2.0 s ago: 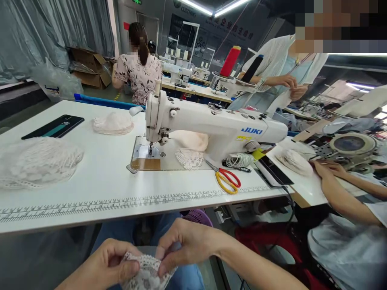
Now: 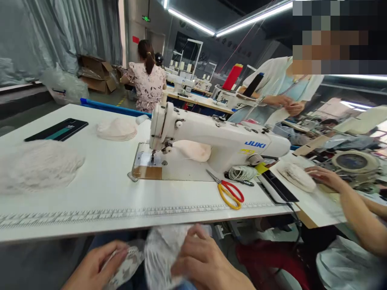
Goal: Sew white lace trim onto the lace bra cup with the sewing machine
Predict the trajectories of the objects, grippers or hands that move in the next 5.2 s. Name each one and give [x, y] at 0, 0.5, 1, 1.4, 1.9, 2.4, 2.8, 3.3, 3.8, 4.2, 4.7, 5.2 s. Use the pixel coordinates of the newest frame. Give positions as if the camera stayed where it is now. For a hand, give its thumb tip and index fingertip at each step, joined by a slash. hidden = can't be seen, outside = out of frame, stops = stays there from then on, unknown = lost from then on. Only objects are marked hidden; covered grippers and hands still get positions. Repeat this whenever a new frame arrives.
white lace bra cup: [127, 264] outside outside outside outside outside outside outside outside outside outside outside
white lace bra cup: [164, 254] outside outside outside outside outside outside outside outside outside outside outside
left hand: [133, 248]/[130, 261] [141, 273]/[150, 261] [144, 287]/[157, 267] outside outside outside outside outside outside outside outside unknown
right hand: [185, 276]/[174, 279] [140, 275]/[143, 274] [135, 281]/[139, 278] outside outside outside outside outside outside outside outside [148, 286]/outside

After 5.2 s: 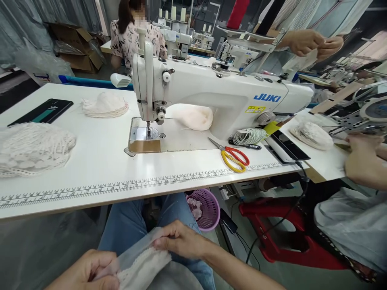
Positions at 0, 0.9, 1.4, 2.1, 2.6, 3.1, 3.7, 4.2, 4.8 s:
white lace bra cup: [140, 264] [115, 232] [127, 260] [120, 266] [119, 269] [129, 267] [130, 276] stops
white lace bra cup: [143, 269] [115, 232] [127, 264] [120, 269] [120, 271] [129, 269] [130, 279] stops
right hand: [155, 239]/[151, 249] [128, 237]/[116, 238] [130, 246]/[131, 254] [127, 272]/[134, 262] [125, 274]/[134, 265] [129, 269]/[137, 260] [134, 285]/[133, 269] [134, 282]/[133, 273] [134, 282]/[132, 272]

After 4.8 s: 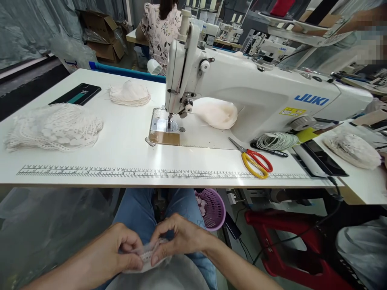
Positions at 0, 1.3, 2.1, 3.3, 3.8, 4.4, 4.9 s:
white lace bra cup: [147, 259] [150, 251] [145, 258] [147, 249] [150, 250] [148, 255] [144, 242]
white lace bra cup: [147, 261] [153, 253] [149, 261] [147, 252] [149, 253] [147, 258] [137, 246]
left hand: [142, 261]/[136, 269] [134, 263]/[144, 266] [134, 270]/[138, 272] [141, 255]/[132, 259] [146, 259]/[135, 263] [141, 262]/[136, 267] [141, 238]/[150, 226]
right hand: [153, 264]/[148, 255] [164, 244]/[167, 237] [154, 275]/[151, 255] [154, 271]/[158, 246] [153, 259]/[158, 247] [154, 273]/[157, 247] [155, 245]/[163, 238]

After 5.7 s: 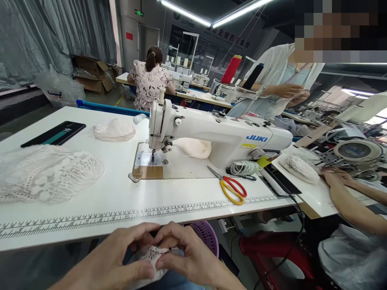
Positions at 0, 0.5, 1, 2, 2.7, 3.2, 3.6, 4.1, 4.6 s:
white lace bra cup: [151, 263] [154, 282] [155, 289] outside outside outside outside outside outside
left hand: [150, 257]/[151, 229] [165, 272]/[149, 287] [164, 287]/outside outside outside outside outside outside outside
right hand: [154, 268]/[157, 248] [174, 272]/[170, 272] [170, 273]/[171, 279] [184, 288]/[180, 289] [208, 262]/[203, 259] outside outside outside outside

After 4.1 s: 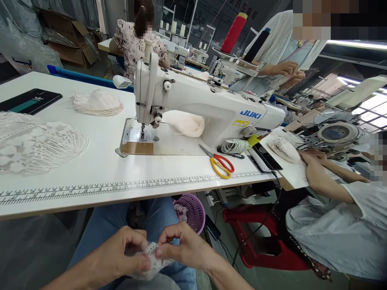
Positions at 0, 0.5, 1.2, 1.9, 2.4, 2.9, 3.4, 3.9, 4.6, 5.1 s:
white lace bra cup: [151, 261] [149, 264] [141, 261] [134, 256] [126, 245] [121, 233] [128, 158] [133, 153] [138, 149] [138, 148]
left hand: [154, 267]/[137, 271] [147, 269]/[133, 272] [144, 258]/[129, 265] [132, 259]/[126, 262] [110, 269]/[112, 260] [122, 220]/[110, 231] [143, 145]/[136, 146] [139, 150]/[135, 144] [137, 145]/[142, 150] [134, 147]/[145, 145]
right hand: [152, 259]/[157, 258] [152, 253]/[155, 262] [147, 281]/[148, 262] [130, 256]/[139, 254] [132, 234]/[142, 242] [128, 221]/[137, 226] [155, 142]/[151, 146] [150, 143]/[145, 146] [148, 142]/[145, 144] [148, 138]/[145, 138]

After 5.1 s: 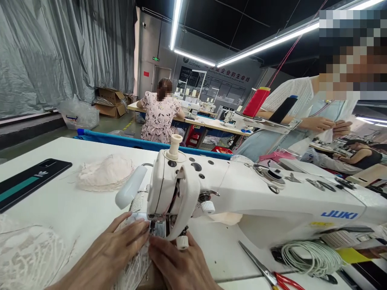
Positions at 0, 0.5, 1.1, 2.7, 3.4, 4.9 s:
white lace bra cup: [138, 262] [140, 254] [142, 254] outside outside hidden
left hand: [132, 245]/[151, 240] [138, 256]/[151, 251] [142, 257]/[153, 249] outside outside unknown
right hand: [156, 254]/[151, 249] [157, 255]/[152, 252] [150, 266]/[152, 255] unknown

